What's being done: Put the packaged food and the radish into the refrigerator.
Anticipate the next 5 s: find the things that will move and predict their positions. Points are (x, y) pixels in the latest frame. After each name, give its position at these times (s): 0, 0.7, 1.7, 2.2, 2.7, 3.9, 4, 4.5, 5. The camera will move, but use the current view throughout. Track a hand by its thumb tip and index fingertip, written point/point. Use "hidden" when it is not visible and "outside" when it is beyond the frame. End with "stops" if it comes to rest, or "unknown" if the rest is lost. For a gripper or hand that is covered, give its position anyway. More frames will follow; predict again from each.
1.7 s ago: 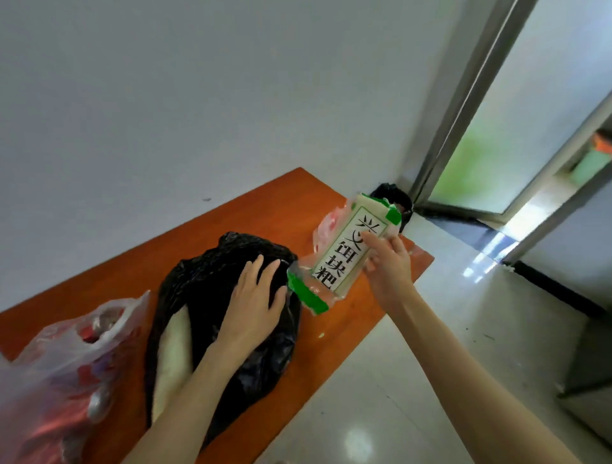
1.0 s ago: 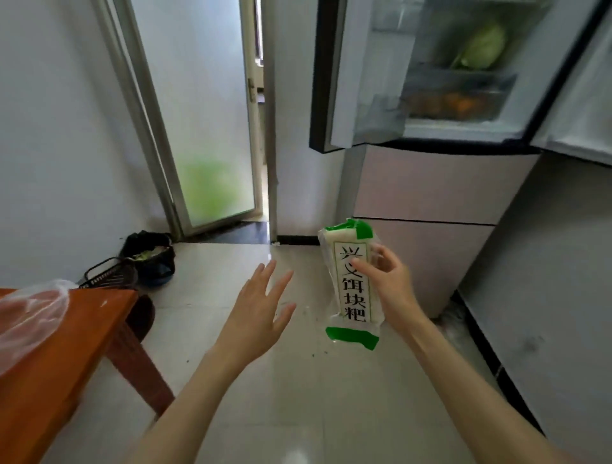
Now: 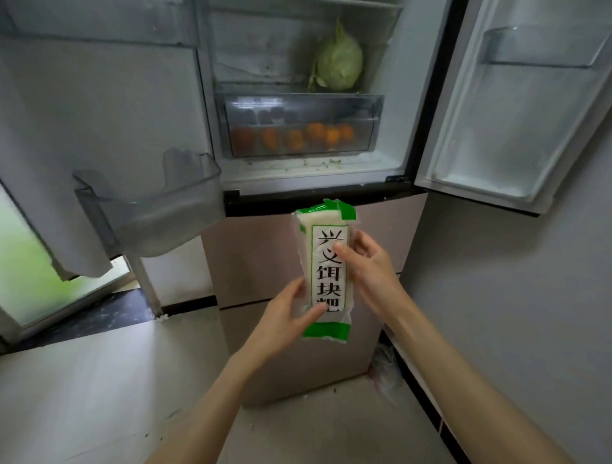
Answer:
green and white food packet: (326, 270) (313, 86) (286, 84) (283, 83) (283, 83) hidden hidden hidden hidden
left hand: (326, 303)/(314, 276) (312, 88)/(313, 100) (283, 79)/(273, 84) (277, 75)/(269, 60) (296, 103)/(283, 77) unknown
right hand: (333, 246)/(332, 233) (327, 105)/(326, 99) (292, 80)/(294, 81) (299, 71)/(302, 65) (312, 102)/(315, 76) outside outside unknown

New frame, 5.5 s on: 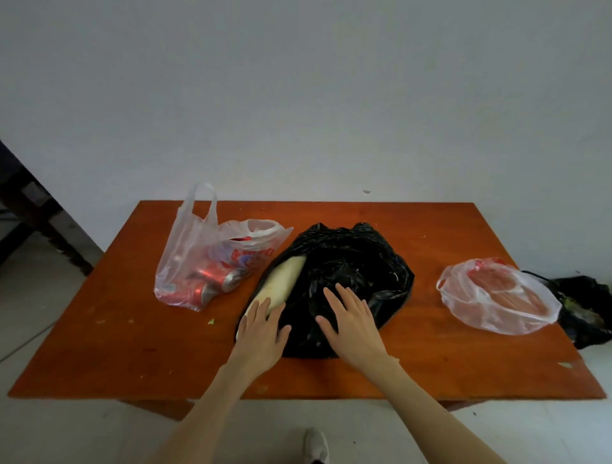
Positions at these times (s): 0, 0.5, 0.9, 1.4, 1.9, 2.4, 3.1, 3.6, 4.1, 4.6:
long white radish: (275, 290) (275, 290) (274, 293) (280, 280) (285, 282) (302, 313) (326, 330) (405, 410) outside hidden
left hand: (288, 322)/(282, 298) (271, 301)/(268, 280) (270, 317)/(266, 278) (284, 277)/(272, 260) (290, 279)/(273, 267) (293, 317)/(289, 307) (326, 301)/(320, 309) (434, 409)/(400, 356) outside unknown
right hand: (317, 312)/(325, 282) (285, 313)/(289, 293) (288, 344)/(296, 332) (315, 342)/(305, 304) (295, 357)/(304, 330) (304, 303)/(295, 318) (316, 327)/(334, 331) (393, 457)/(414, 438) outside unknown

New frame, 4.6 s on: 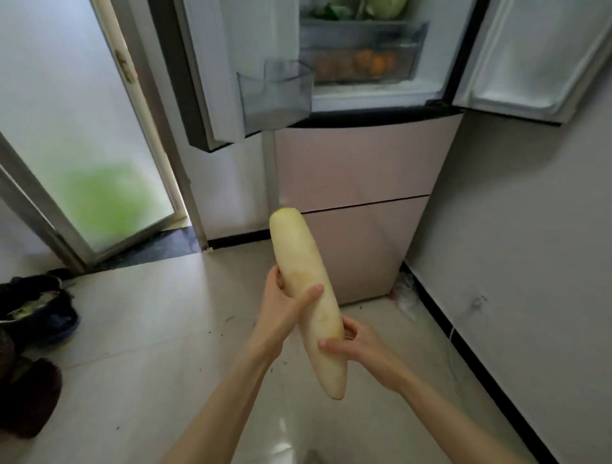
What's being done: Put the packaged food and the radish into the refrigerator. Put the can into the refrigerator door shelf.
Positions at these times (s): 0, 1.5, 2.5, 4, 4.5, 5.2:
long white radish: (309, 300) outside outside outside hidden hidden
left hand: (324, 284)/(293, 261) outside outside/(307, 3) (364, 126)/(340, 114) (282, 282)/(243, 268) outside
right hand: (317, 346)/(316, 318) outside outside/(299, 5) (363, 125)/(358, 100) (293, 267)/(266, 235) outside

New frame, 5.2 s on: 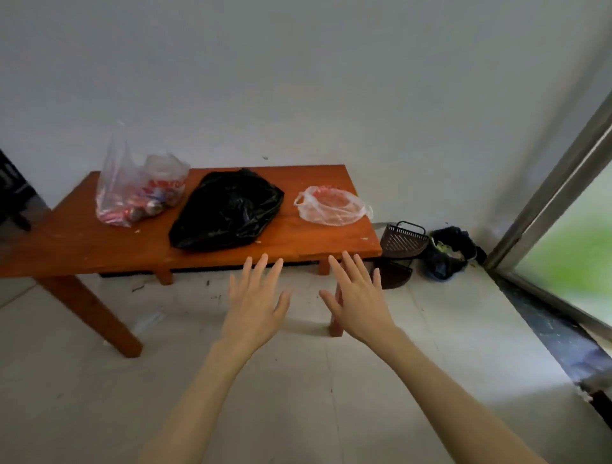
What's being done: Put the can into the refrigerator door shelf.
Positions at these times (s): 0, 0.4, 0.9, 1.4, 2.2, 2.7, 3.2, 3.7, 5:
translucent plastic bag of cans: (139, 189) (139, 189) (139, 189) (139, 189) (141, 181) (125, 178) (128, 173) (119, 174) (125, 180)
left hand: (287, 284)/(278, 252) (209, 243)/(199, 221) (130, 191)/(126, 175) (120, 139)/(107, 123) (156, 155)/(157, 151) (152, 154)/(156, 147) (124, 137)/(127, 141) (109, 143)/(114, 154) (91, 152)/(92, 143)
right hand: (320, 286)/(330, 251) (239, 237)/(245, 211) (165, 186)/(177, 170) (153, 152)/(171, 137) (167, 142)/(168, 151) (131, 140)/(136, 151) (162, 141)/(151, 144) (149, 137)/(136, 155) (180, 167)/(179, 169)

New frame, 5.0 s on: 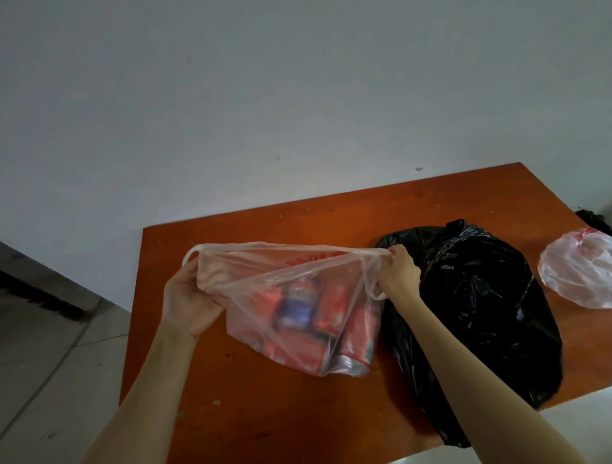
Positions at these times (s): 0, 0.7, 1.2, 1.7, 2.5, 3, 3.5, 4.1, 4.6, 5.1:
translucent plastic bag of cans: (301, 306) (310, 324) (318, 325) (314, 317) (312, 332) stops
red cola can: (333, 306) (332, 307) (334, 311) (334, 311) (336, 309) (336, 314) (336, 320) (322, 335) (322, 334) (442, 356)
red cola can: (359, 335) (355, 341) (365, 340) (365, 340) (366, 316) (368, 320) (367, 324) (366, 353) (372, 365) outside
left hand: (217, 259)/(224, 248) (229, 294)/(230, 285) (295, 300)/(306, 289) (271, 336)/(285, 273) (347, 317)/(325, 283) (341, 331)/(326, 292) (345, 325)/(323, 292) (333, 358)/(316, 309) (336, 345)/(315, 298) (450, 377)/(433, 310)
right hand: (391, 257)/(384, 259) (386, 316)/(385, 319) (364, 292)/(358, 293) (379, 336)/(358, 278) (352, 326)/(368, 321) (367, 311)/(380, 307) (351, 310)/(366, 336) (343, 357)/(359, 326) (343, 364)/(371, 330) (494, 402)/(533, 373)

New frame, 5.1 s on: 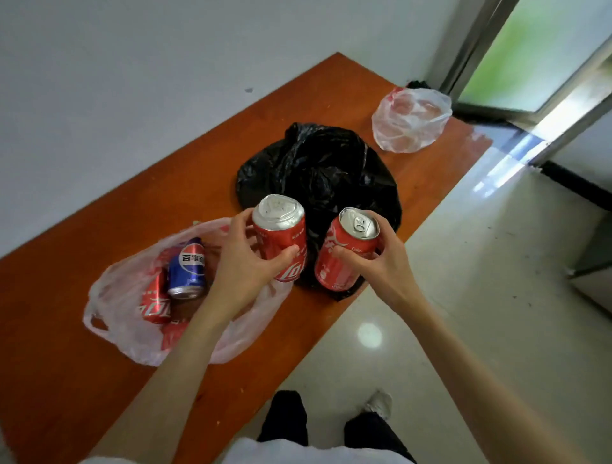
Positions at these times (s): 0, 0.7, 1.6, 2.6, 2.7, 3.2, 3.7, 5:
red cola can: (281, 238) outside outside outside outside outside outside outside
red cola can: (346, 250) outside outside hidden hidden outside outside outside
left hand: (296, 251)/(264, 205) outside outside outside outside outside outside outside
right hand: (330, 250)/(349, 213) outside outside unknown

